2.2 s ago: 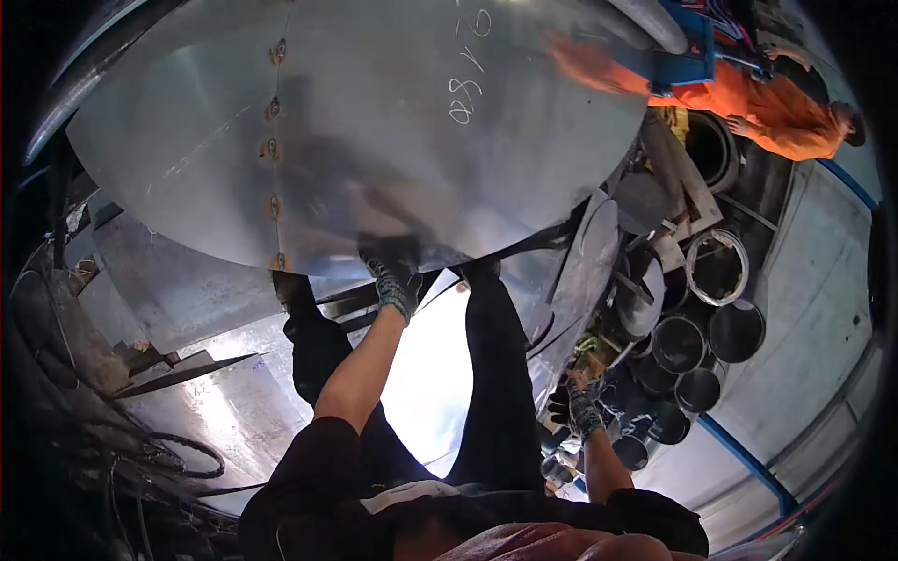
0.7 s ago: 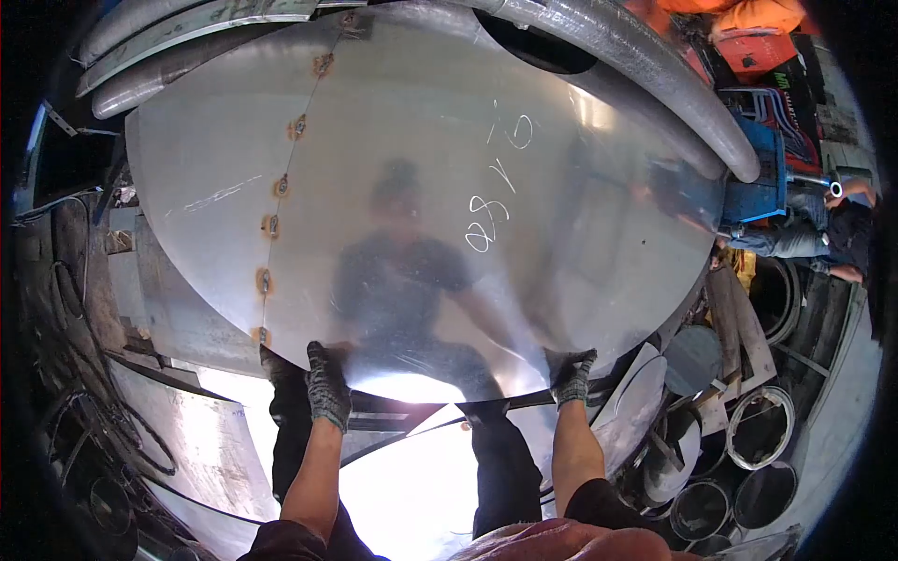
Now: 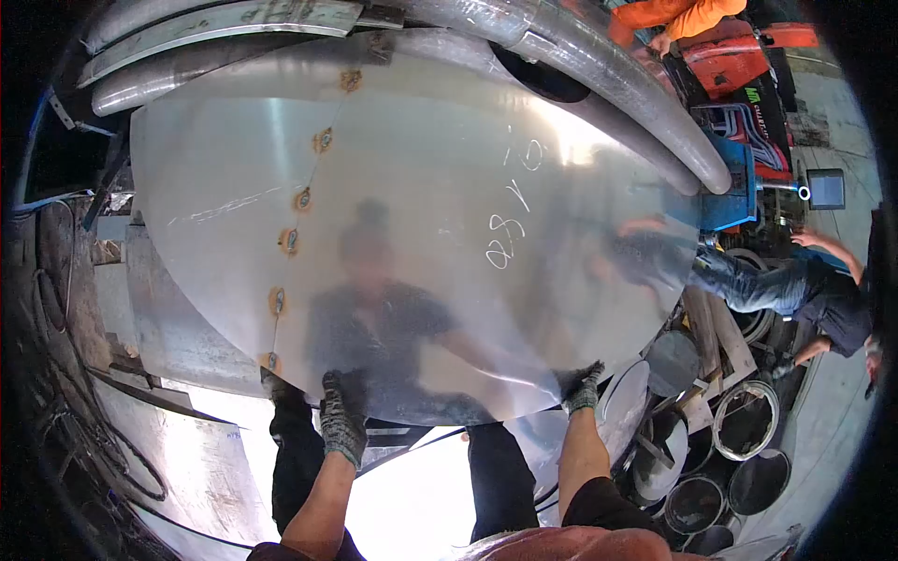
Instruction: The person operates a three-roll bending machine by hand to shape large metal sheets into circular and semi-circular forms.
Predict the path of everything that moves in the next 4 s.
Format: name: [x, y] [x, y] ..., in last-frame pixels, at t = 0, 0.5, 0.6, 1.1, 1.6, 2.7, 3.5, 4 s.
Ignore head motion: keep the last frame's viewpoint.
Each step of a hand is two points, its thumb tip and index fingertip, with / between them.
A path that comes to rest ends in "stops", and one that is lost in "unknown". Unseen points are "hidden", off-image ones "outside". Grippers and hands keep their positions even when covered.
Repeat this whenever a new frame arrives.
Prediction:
large round steel sheet with welded seam and chalk marking: [428, 203] [414, 208] [412, 210] [373, 203] [387, 201] [402, 188] stops
left hand: [327, 383]/[343, 372] [355, 401]/[352, 378] [361, 408]/[357, 385] [357, 411]/[345, 393] [366, 405]/[352, 396] [212, 552]/[224, 542] unknown
right hand: [600, 361]/[570, 354] [585, 359]/[556, 351] [592, 356]/[560, 349] [581, 330]/[551, 328] [589, 323]/[554, 319] [629, 467]/[614, 467] unknown

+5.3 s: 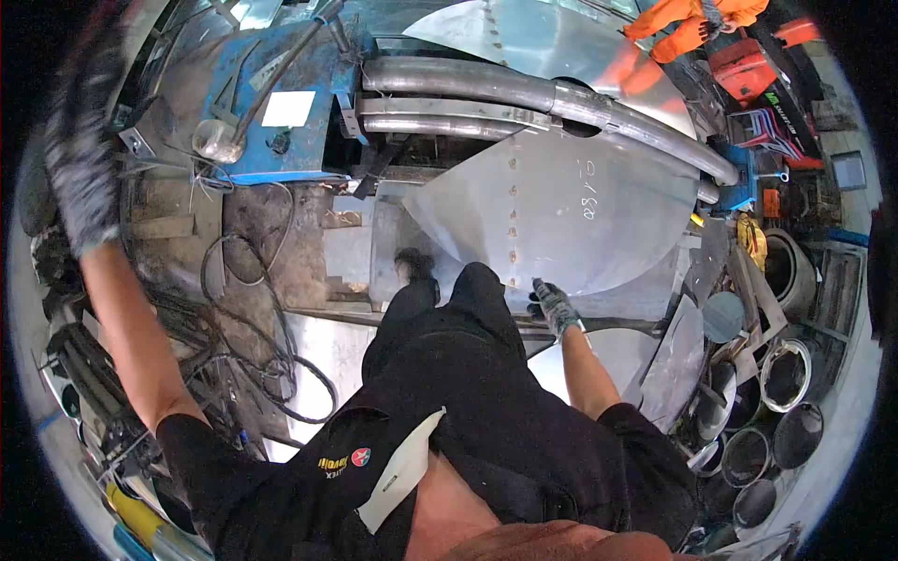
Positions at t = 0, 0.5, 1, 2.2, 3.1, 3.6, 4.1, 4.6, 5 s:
long steel turning bar: [320, 21] [321, 18] [325, 27] [313, 41] [348, 44] [372, 33] [359, 37] [368, 32] [351, 42]
left hand: [102, 84]/[95, 56] [324, 20]/[316, 1] outside outside outside outside [334, 6]/outside outside [348, 4]/outside
right hand: [536, 281]/[533, 288] [502, 291]/[499, 301] [472, 195]/[470, 207] [451, 149]/[447, 163] [372, 6]/[382, 7] [284, 90]/[284, 84] outside [264, 79]/[266, 66] outside

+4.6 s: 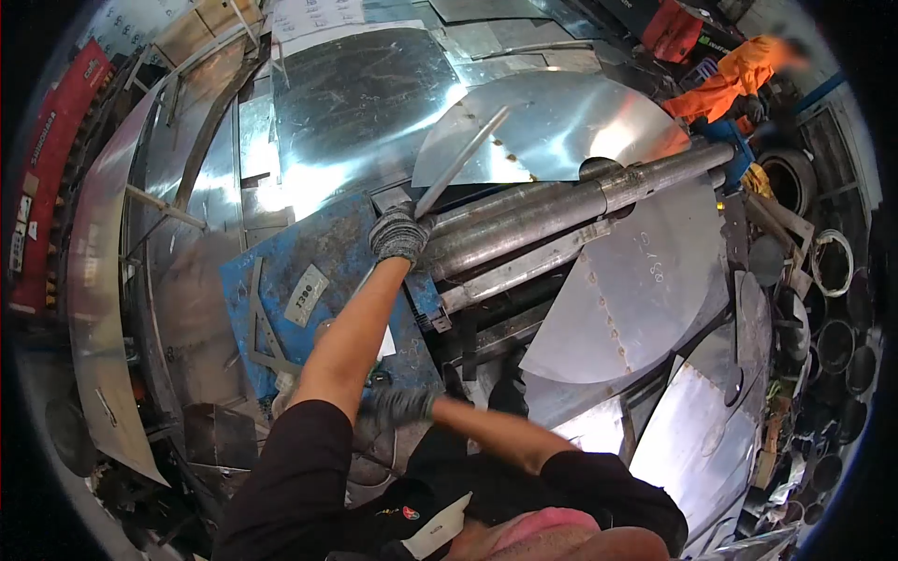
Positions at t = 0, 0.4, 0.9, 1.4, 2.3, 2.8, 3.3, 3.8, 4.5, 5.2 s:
long steel turning bar: [413, 220] [420, 234] [413, 215] [418, 230] [414, 240] [414, 232] [416, 249] [426, 238] [422, 234] [404, 236]
left hand: [430, 218]/[408, 205] [437, 232]/[431, 217] [421, 208]/[394, 200] [438, 234]/[427, 222] [436, 241]/[425, 220] [422, 217]/[395, 194] [429, 260]/[430, 237] [451, 219]/[430, 214] [439, 215]/[402, 195] [428, 226]/[415, 191]
right hand: [383, 372]/[368, 350] [489, 185]/[498, 186] [428, 401]/[411, 389] [495, 224]/[500, 207] [469, 199]/[484, 181] [350, 403]/[351, 377] [491, 287]/[502, 286] [416, 370]/[424, 339] [357, 431]/[351, 412] [404, 365]/[427, 340]

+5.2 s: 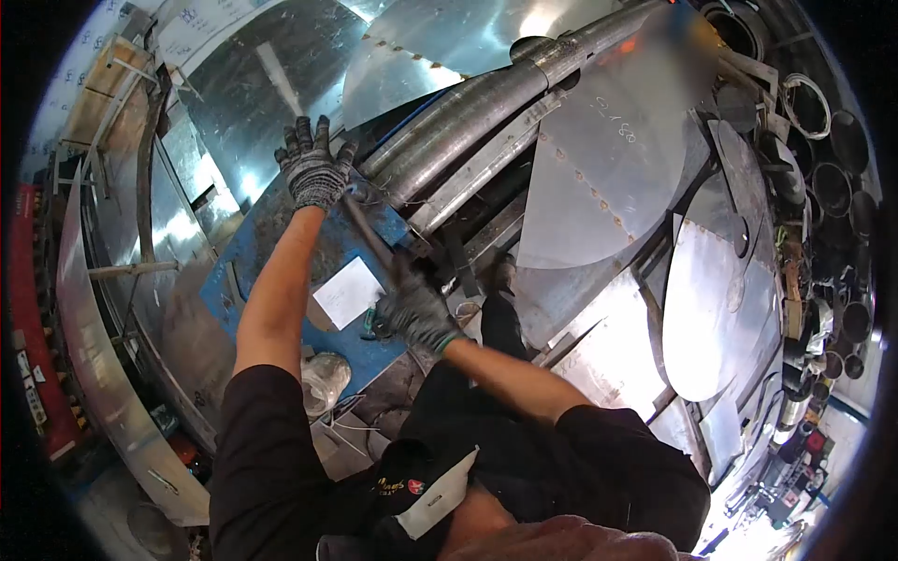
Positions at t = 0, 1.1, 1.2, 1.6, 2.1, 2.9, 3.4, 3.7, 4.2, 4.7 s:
long steel turning bar: [328, 168] [359, 155] [358, 163] [357, 174] [353, 156] [347, 177] [350, 159] stops
left hand: [350, 149]/[325, 121] [368, 127]/[332, 123] [370, 132]/[348, 134] [363, 131]/[336, 119] [352, 138]/[342, 140] [362, 153]/[346, 149] [371, 150]/[350, 146] [366, 164]/[356, 148] [356, 140]/[324, 142] [359, 158]/[340, 147]
right hand: [378, 299]/[393, 264] [376, 343]/[356, 316] [404, 241]/[402, 200] [441, 190]/[461, 169] [390, 179]/[392, 154] [440, 168]/[456, 159] [369, 204]/[366, 196] [440, 104]/[456, 97] [403, 342]/[400, 314] [348, 86]/[355, 56]

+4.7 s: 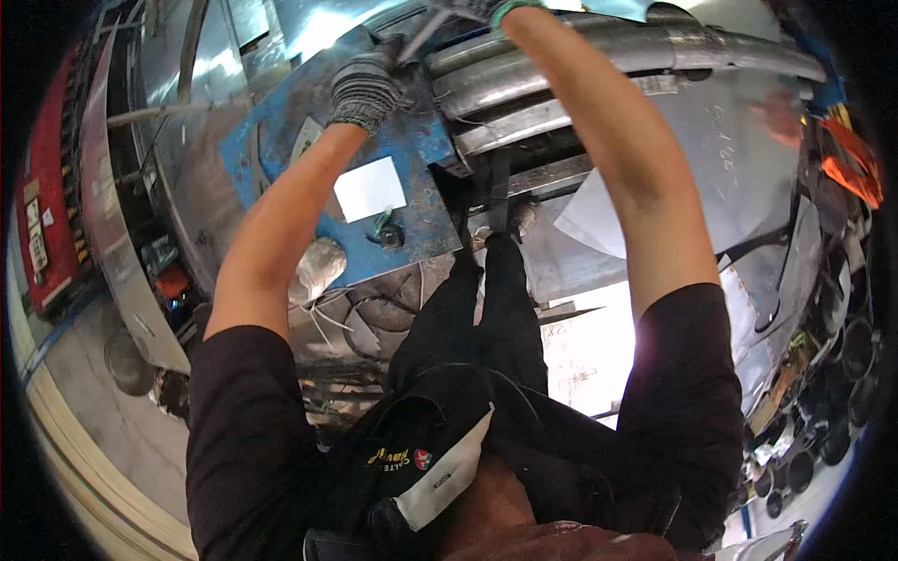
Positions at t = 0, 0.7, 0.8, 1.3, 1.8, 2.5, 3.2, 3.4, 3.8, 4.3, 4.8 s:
long steel turning bar: [389, 73] [374, 78] [376, 73] [386, 57] [376, 88] [385, 64] [387, 60] [396, 59] [367, 70] [387, 58] [392, 59]
left hand: [411, 69]/[393, 47] [396, 46]/[362, 24] [406, 60]/[378, 46] [409, 58]/[394, 43] [417, 70]/[403, 42] [409, 57]/[393, 44] [415, 52]/[397, 30] [421, 56]/[404, 28] [390, 38]/[351, 6] [407, 51]/[391, 49] [409, 49]/[392, 49]
right hand: outside [402, 262]/[405, 244] [366, 260]/[369, 243] outside [506, 126]/[532, 131] [362, 193]/[373, 169] outside outside [442, 254]/[449, 238] [439, 113]/[454, 103] outside

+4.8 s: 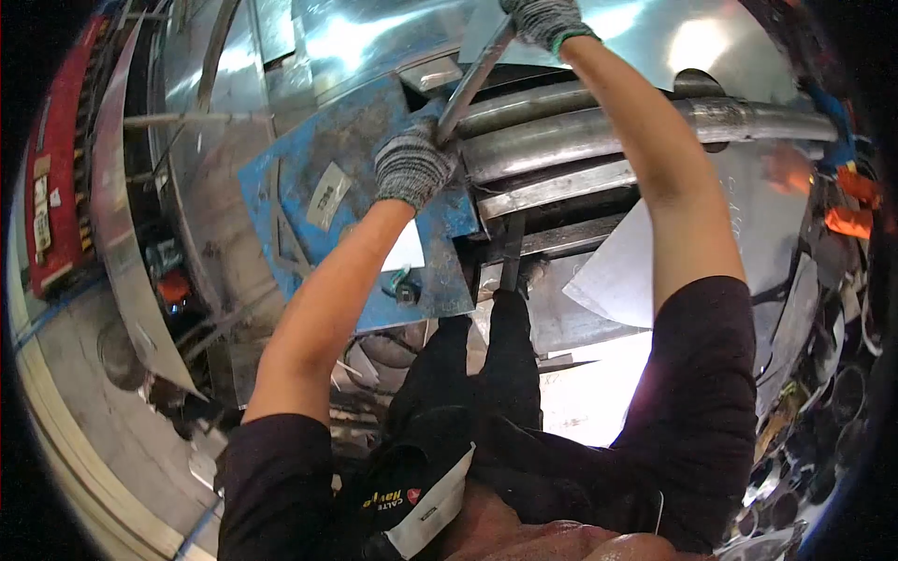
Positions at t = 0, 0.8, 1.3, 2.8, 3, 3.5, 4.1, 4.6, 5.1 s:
long steel turning bar: [435, 146] [403, 168] [436, 148] [415, 182] [420, 160] [437, 141] [428, 155] [405, 173] [435, 155]
left hand: [455, 142]/[436, 135] [438, 133]/[404, 94] [457, 154]/[438, 131] [452, 147]/[405, 100] [458, 162]/[425, 113] [454, 148]/[440, 114] [460, 156]/[438, 113] [447, 161]/[438, 121] [451, 168]/[435, 130]
right hand: [504, 4]/[503, 4] [498, 325]/[517, 319] [343, 307]/[345, 289] [458, 347]/[462, 333] [347, 336]/[350, 330] [492, 49]/outside [524, 49]/[532, 39] [503, 321]/[518, 304] [312, 298]/[318, 291]

